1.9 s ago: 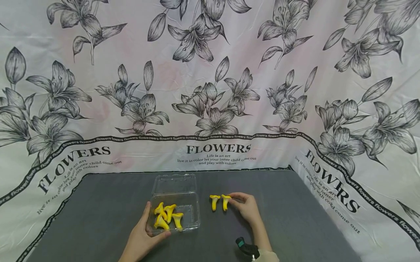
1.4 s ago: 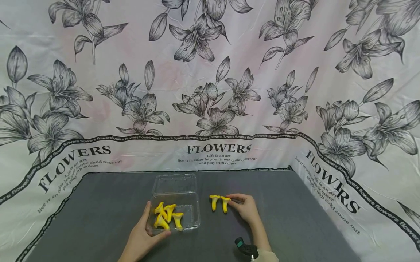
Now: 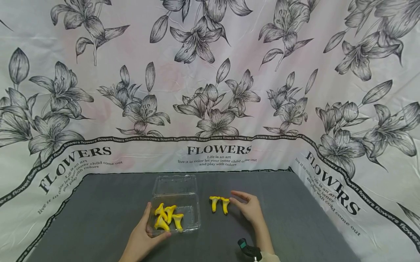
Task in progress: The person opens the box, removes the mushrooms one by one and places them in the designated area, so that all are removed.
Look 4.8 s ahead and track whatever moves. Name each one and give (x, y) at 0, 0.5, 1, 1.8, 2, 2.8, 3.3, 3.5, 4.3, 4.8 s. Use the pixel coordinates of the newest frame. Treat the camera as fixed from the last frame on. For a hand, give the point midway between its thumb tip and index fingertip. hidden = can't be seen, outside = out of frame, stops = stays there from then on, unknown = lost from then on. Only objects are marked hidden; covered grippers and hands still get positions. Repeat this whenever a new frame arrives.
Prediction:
pale yellow mushroom: (178, 221) (178, 221) (178, 221) (178, 221) (178, 221) (178, 221) (179, 221) (179, 220) (180, 210) (194, 197)
right hand: (233, 194) (228, 192) (212, 195) (181, 203) (182, 206) (181, 215) (183, 215) (183, 214) (186, 205) (200, 192)

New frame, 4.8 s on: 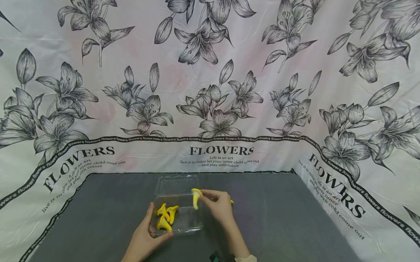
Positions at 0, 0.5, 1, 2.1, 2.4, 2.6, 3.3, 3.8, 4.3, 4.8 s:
pale yellow mushroom: (196, 197) (214, 191) (230, 190) (240, 202) (240, 204) (240, 205) stops
right hand: (203, 193) (220, 188) (236, 187) (245, 197) (245, 200) (245, 201) (244, 202) (243, 201) (243, 197) (236, 189)

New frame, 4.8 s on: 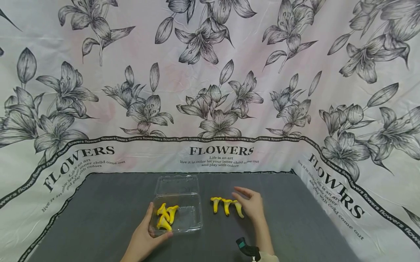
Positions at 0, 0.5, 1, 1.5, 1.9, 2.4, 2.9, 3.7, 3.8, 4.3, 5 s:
right hand: (236, 189) (219, 190) (196, 196) (177, 209) (173, 226) (173, 215) (176, 210) (180, 210) (181, 210) (181, 210) (183, 203)

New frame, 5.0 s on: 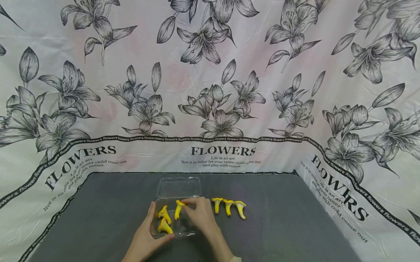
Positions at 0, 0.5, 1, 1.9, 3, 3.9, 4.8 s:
yellow mushroom: (178, 208) (187, 204) (197, 199) (217, 199) (220, 214) (216, 220) (215, 222)
right hand: (184, 203) (192, 199) (202, 195) (223, 196) (225, 209) (222, 215) (223, 215)

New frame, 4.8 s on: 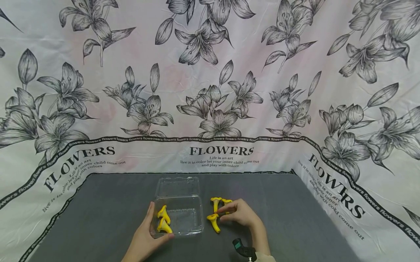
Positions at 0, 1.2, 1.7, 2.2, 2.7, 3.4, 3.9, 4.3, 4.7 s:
right hand: (222, 215) (211, 191) (195, 199) (177, 211) (164, 221) (168, 220) (168, 221) (168, 218) (171, 214)

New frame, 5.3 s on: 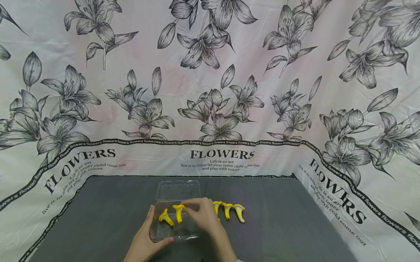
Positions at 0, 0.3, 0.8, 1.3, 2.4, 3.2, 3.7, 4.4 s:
yellow mushroom: (178, 212) (187, 206) (198, 205) (215, 208) (229, 223) (228, 228) stops
right hand: (185, 205) (193, 200) (205, 199) (221, 202) (234, 217) (233, 221) (234, 216) (210, 205)

